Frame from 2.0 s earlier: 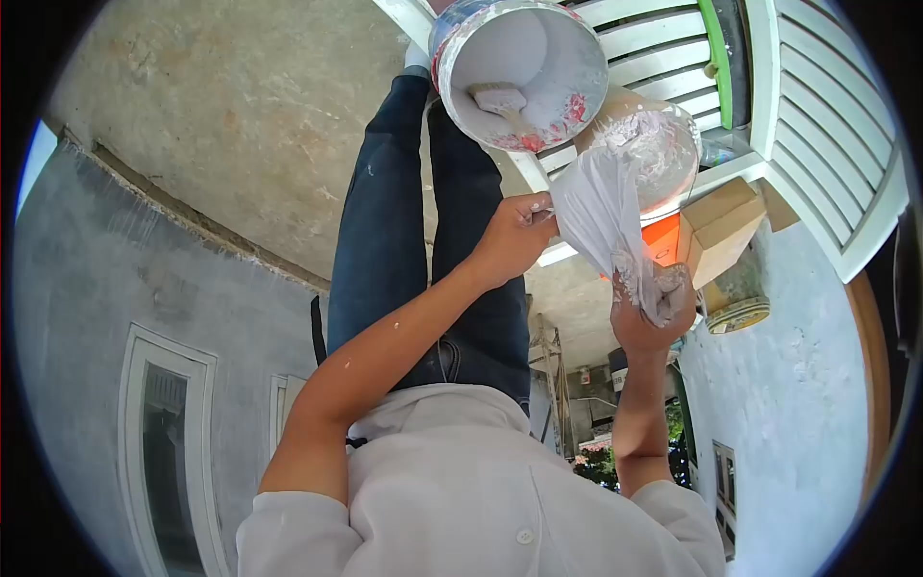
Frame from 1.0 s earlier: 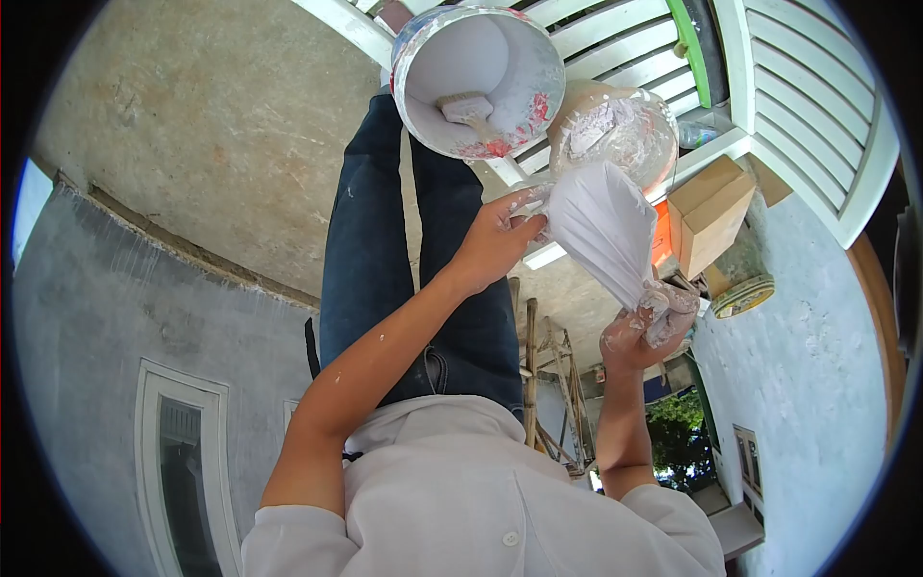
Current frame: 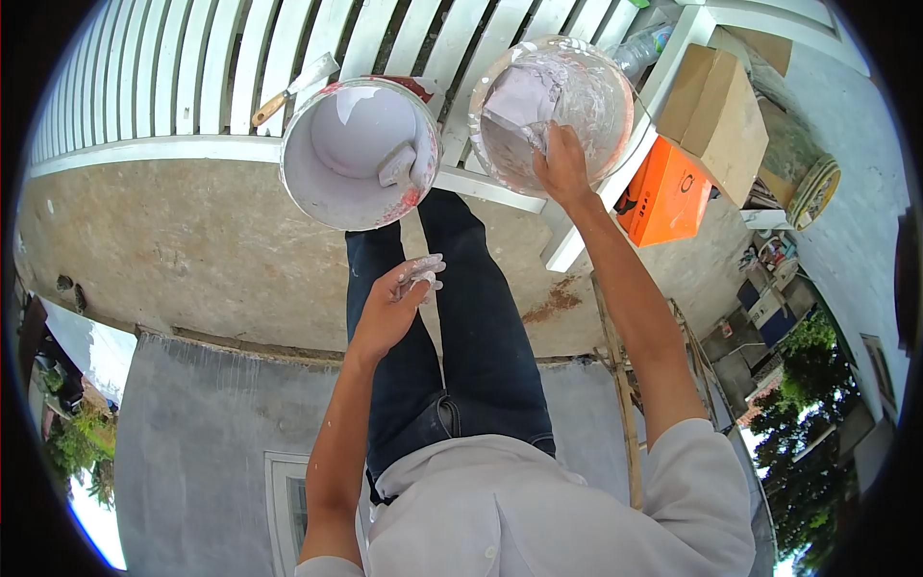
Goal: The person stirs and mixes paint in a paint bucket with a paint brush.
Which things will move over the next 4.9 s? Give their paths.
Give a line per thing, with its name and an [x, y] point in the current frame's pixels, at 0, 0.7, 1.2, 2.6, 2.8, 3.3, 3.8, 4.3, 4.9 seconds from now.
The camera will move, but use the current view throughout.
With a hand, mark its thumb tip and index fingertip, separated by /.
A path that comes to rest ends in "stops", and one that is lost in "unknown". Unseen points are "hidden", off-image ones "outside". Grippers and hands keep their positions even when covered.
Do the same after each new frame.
paint brush: [401, 170] [401, 170] [401, 170] hidden [384, 155] [360, 119] [381, 149] [337, 147] [366, 103]
left hand: [429, 280]/[436, 259] [427, 272]/[436, 254] [383, 264]/[394, 246] [323, 210]/[297, 191] [322, 211]/[294, 190] [326, 215]/[297, 188] [325, 216]/[296, 189] [323, 219]/[297, 189] [324, 221]/[304, 191]
right hand: [536, 150]/[543, 124] [528, 151]/[530, 120] [525, 136]/[528, 103] [404, 204]/[400, 190] [413, 183]/[412, 170] [355, 173]/[347, 159] [390, 185]/[386, 183] [343, 184]/[338, 174] [380, 144]/[374, 140]

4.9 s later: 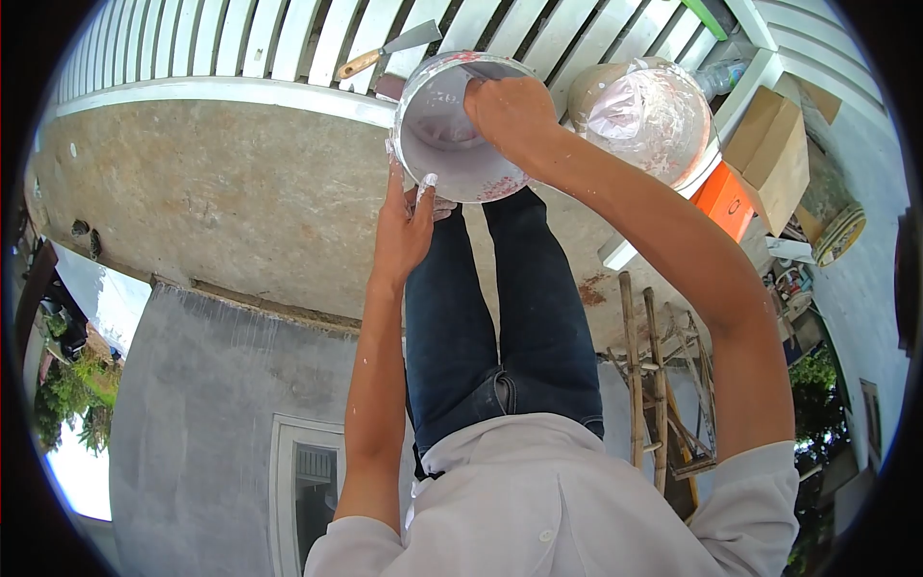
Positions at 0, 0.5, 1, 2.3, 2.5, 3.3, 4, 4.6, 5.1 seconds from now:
paint bucket with blue and red label: [470, 127] [473, 127] [471, 128] [471, 128] [467, 129] [467, 130] [464, 138] [237, 517] [234, 539]
paint brush: [475, 78] [457, 144] [455, 89] [465, 134] [467, 87] [471, 85] [479, 142] [331, 558] [248, 554]
left hand: [431, 187]/[407, 153] [430, 184]/[401, 150] [429, 185]/[401, 150] [428, 185]/[400, 151] [429, 186]/[401, 152] [433, 186]/[403, 152] [441, 199]/[390, 158] [291, 505]/[207, 466] [277, 531]/[238, 512]
right hand: [502, 123]/[495, 117] [481, 174]/[479, 173] [473, 127]/[467, 115] [503, 152]/[498, 149] [508, 121]/[497, 114] [513, 122]/[503, 115] [507, 167]/[507, 154] outside outside

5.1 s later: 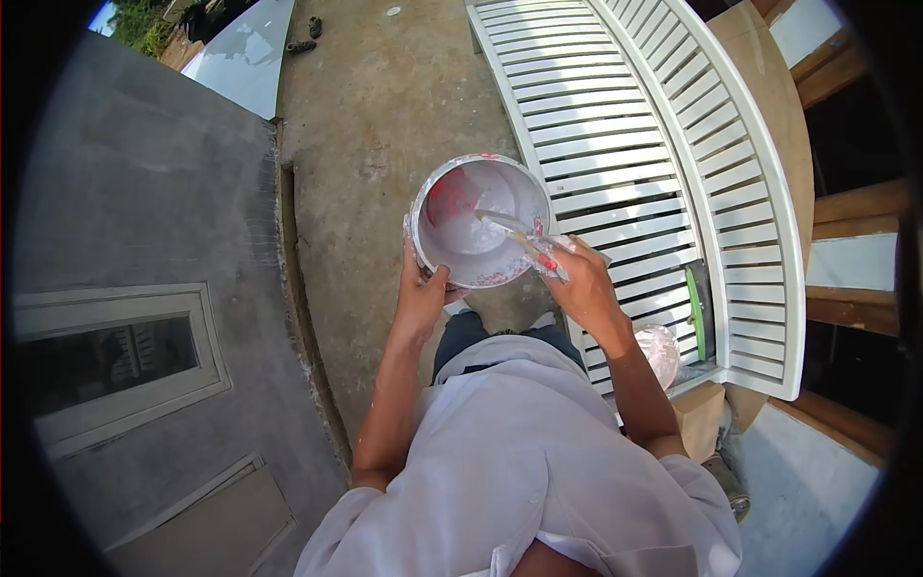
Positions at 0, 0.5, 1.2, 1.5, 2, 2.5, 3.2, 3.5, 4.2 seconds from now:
paint bucket with blue and red label: [480, 221] [337, 244] [254, 190] [232, 155] [200, 137] [186, 118] [175, 107] [172, 109] [170, 113]
paint brush: [516, 234] [345, 226] [260, 207] [239, 149] [205, 151] [194, 122] [178, 111] [172, 112] [169, 119]
left hand: [445, 267]/[414, 226] [324, 278]/[307, 254] [250, 217]/[236, 219] [227, 176]/[217, 185] [195, 153]/[188, 160] [178, 132]/[175, 139] [170, 116]/[164, 127] stops
right hand: [548, 272]/[541, 245] [360, 242]/[357, 228] [269, 202]/[265, 196] [247, 145]/[246, 143] [209, 146]/[210, 145] [198, 116]/[197, 116] [181, 105]/[182, 107] [172, 110]/[174, 109] [171, 115]/[172, 118]

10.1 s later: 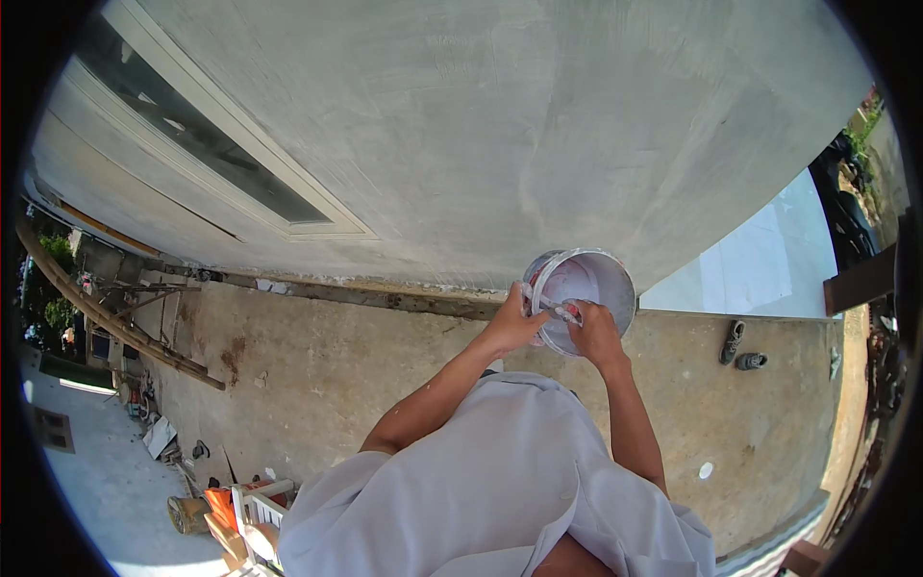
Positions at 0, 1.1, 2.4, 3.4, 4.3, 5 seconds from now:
paint bucket with blue and red label: [578, 300] [559, 289] [561, 286] [571, 280] [571, 289] [594, 324]
paint brush: [560, 312] [586, 289] [602, 281] [588, 291] [597, 309] [624, 345]
left hand: [548, 314]/[533, 293] [528, 315]/[503, 298] [525, 312]/[510, 291] [534, 306]/[523, 287] [535, 303]/[523, 286] [558, 333]/[545, 309]
right hand: [575, 322]/[574, 307] [607, 308]/[608, 291] [613, 303]/[619, 283] [591, 315]/[600, 299] [597, 333]/[609, 317] [622, 359]/[628, 349]

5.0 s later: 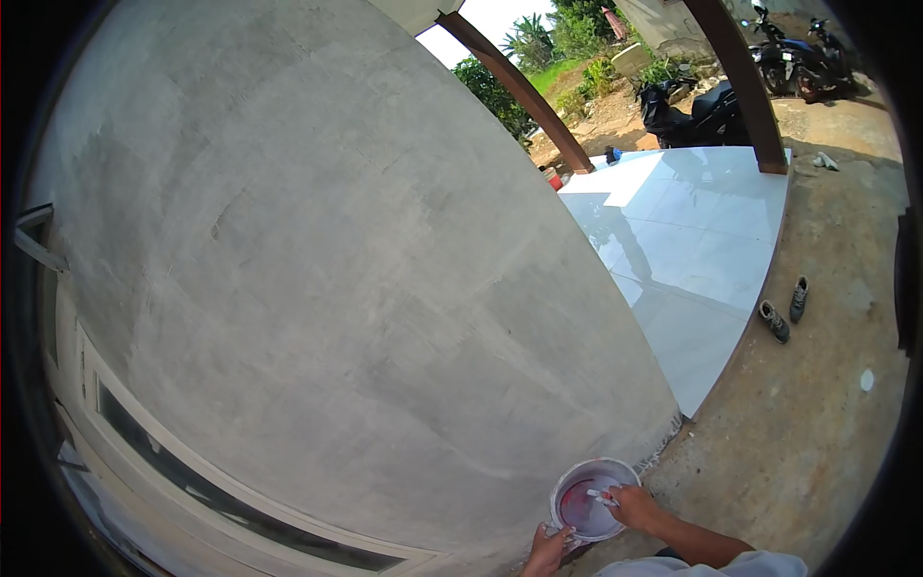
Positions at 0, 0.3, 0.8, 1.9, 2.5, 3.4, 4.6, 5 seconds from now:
paint bucket with blue and red label: [596, 499] [606, 498] [582, 515] outside outside outside outside outside
paint brush: [603, 499] [608, 505] [590, 518] outside outside outside outside outside
left hand: [569, 528]/[554, 521] [581, 526]/[567, 520] [559, 546]/[549, 540] outside unknown
right hand: [609, 508]/[610, 497] [614, 512]/[614, 505] [604, 526]/[603, 514] outside outside outside outside outside

